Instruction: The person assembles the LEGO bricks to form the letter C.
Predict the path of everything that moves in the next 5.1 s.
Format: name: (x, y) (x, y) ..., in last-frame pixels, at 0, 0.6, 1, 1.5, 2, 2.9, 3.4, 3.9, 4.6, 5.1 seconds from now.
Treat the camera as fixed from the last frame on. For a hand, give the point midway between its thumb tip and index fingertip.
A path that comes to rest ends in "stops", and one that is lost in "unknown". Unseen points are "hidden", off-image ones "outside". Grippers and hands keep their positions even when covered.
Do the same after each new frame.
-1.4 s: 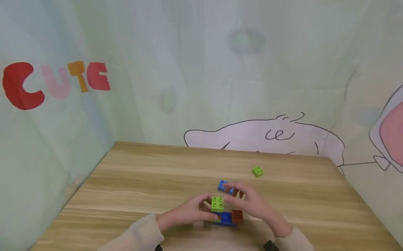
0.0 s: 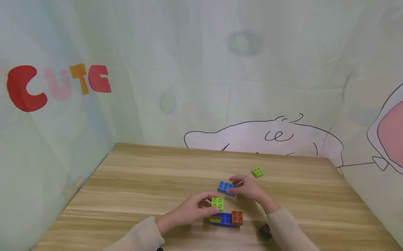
light blue 2x4 brick: (227, 188) (227, 188) (229, 183) (233, 180) (232, 189) (230, 201) stops
right hand: (220, 184) (220, 187) (222, 183) (226, 179) (225, 188) (221, 200) stops

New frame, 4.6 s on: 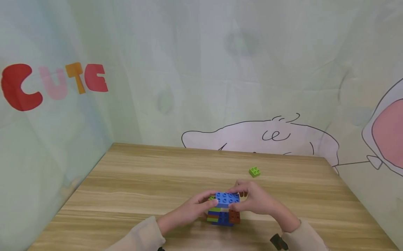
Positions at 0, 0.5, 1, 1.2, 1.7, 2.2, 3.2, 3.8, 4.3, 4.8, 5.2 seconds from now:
right hand: (219, 199) (219, 198) (219, 199) (219, 199) (219, 199) (219, 200) (216, 197) (216, 197) (234, 168) (245, 157) (244, 158)

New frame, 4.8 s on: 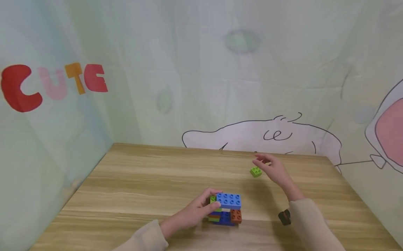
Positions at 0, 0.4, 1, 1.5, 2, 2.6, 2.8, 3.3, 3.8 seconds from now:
lime green 2x2 brick: (256, 172) (256, 172) (256, 171) (256, 171) (259, 170) (255, 180) (251, 187) (248, 199) (245, 206)
left hand: (214, 195) (214, 196) (214, 196) (215, 196) (215, 195) (218, 188) (223, 190) (229, 196) (228, 199)
right hand: (246, 157) (245, 158) (246, 166) (246, 170) (249, 170) (242, 179) (238, 186) (234, 198) (231, 205)

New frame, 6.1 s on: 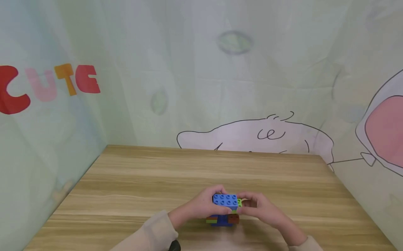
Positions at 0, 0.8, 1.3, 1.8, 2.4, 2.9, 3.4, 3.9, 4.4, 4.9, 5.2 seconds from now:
right hand: (228, 202) (226, 198) (226, 198) (225, 199) (225, 199) (225, 198) (224, 198) (224, 195) stops

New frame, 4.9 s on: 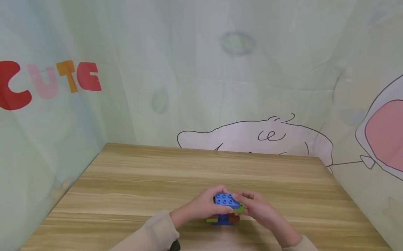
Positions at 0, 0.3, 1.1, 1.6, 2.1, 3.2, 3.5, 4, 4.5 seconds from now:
multicolored LEGO brick assembly: (222, 217) (222, 217) (222, 216) (222, 214) (224, 211) (218, 191) (217, 186) stops
light blue 2x4 brick: (227, 200) (227, 198) (227, 199) (227, 201) (227, 201) (221, 174) (220, 169) (218, 169) (218, 171)
lime green 2x2 brick: (240, 208) (240, 203) (240, 203) (241, 203) (240, 206) (231, 182) (229, 175) (227, 175) (226, 177)
left hand: (224, 201) (224, 202) (224, 202) (217, 198) (207, 203) (200, 178) (200, 174) stops
right hand: (224, 195) (224, 195) (224, 196) (226, 198) (228, 209) (223, 198) (222, 193) (220, 190) (220, 190)

